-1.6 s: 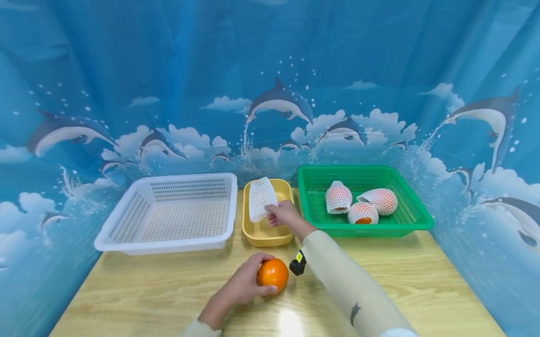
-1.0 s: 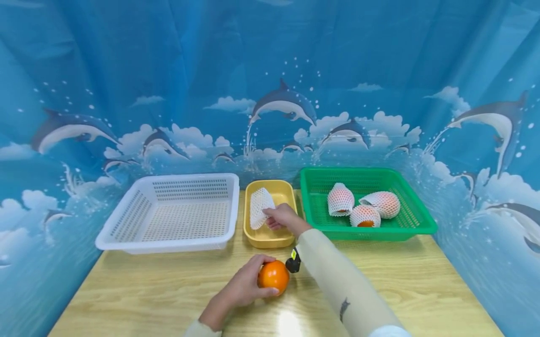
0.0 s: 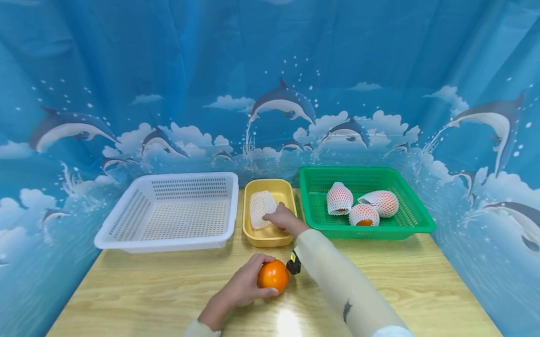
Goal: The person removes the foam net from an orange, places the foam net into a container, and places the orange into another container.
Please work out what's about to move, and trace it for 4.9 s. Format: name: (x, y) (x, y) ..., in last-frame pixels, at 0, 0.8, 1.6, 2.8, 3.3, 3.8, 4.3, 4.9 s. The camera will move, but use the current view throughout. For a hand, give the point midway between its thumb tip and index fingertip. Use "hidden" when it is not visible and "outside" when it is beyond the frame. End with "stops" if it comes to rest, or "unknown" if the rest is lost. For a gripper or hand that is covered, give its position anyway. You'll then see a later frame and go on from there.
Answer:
bare orange: (273, 277) (271, 277) (269, 279) (219, 242) (189, 205) (189, 215) (191, 223) (192, 226)
left hand: (276, 277) (275, 277) (272, 279) (217, 239) (189, 202) (189, 211) (190, 219) (191, 221)
right hand: (272, 211) (240, 206) (226, 221) stops

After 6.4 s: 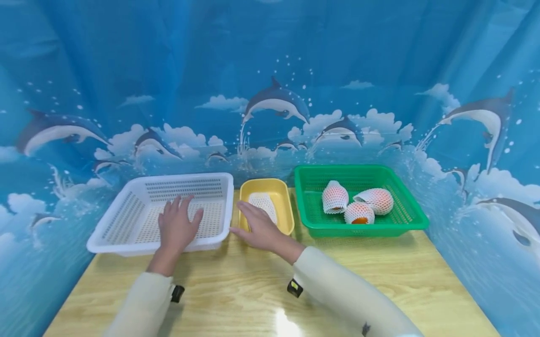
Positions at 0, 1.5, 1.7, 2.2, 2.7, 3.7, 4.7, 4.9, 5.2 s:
orange in white foam net: (359, 214) (359, 214) (359, 214) (359, 214) (352, 214) (354, 214) (353, 213) (352, 211) (352, 207)
left hand: (194, 203) (274, 217) (282, 218) (299, 218) (308, 217) (313, 220) stops
right hand: (233, 215) (303, 193) (311, 189) (329, 185) (343, 192) (349, 213) (350, 210) (349, 206) (350, 200)

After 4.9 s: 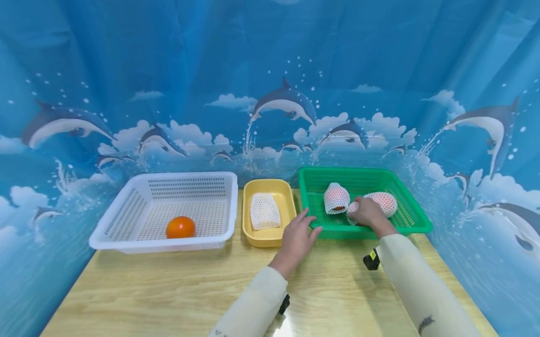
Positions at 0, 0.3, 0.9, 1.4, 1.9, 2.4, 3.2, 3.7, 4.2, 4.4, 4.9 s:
orange in white foam net: (357, 213) (357, 208) (355, 201) (345, 200) (334, 199) (321, 199) (308, 209) (301, 216) (292, 225) (287, 231) (279, 243)
left hand: (318, 223) (318, 223) (318, 223) (315, 215) (304, 202) (305, 200) (297, 208) (289, 213) (280, 214) (279, 219) (275, 235)
right hand: (353, 208) (354, 202) (352, 195) (342, 195) (330, 195) (318, 200) (307, 209) (300, 217) (289, 228) (285, 235) (279, 247)

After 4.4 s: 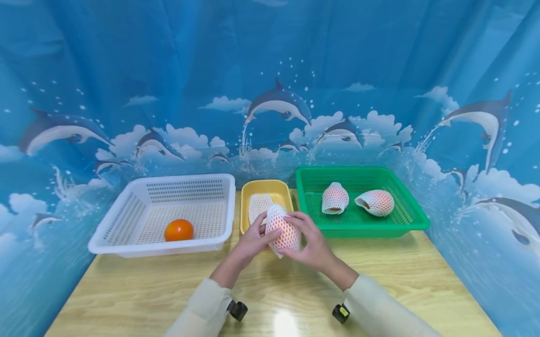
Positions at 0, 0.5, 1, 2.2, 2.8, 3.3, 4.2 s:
orange in white foam net: (283, 231) (275, 243) (270, 254) (272, 274) stops
left hand: (276, 219) (273, 235) (268, 250) (270, 269) stops
right hand: (282, 235) (277, 247) (275, 252) (271, 268) stops

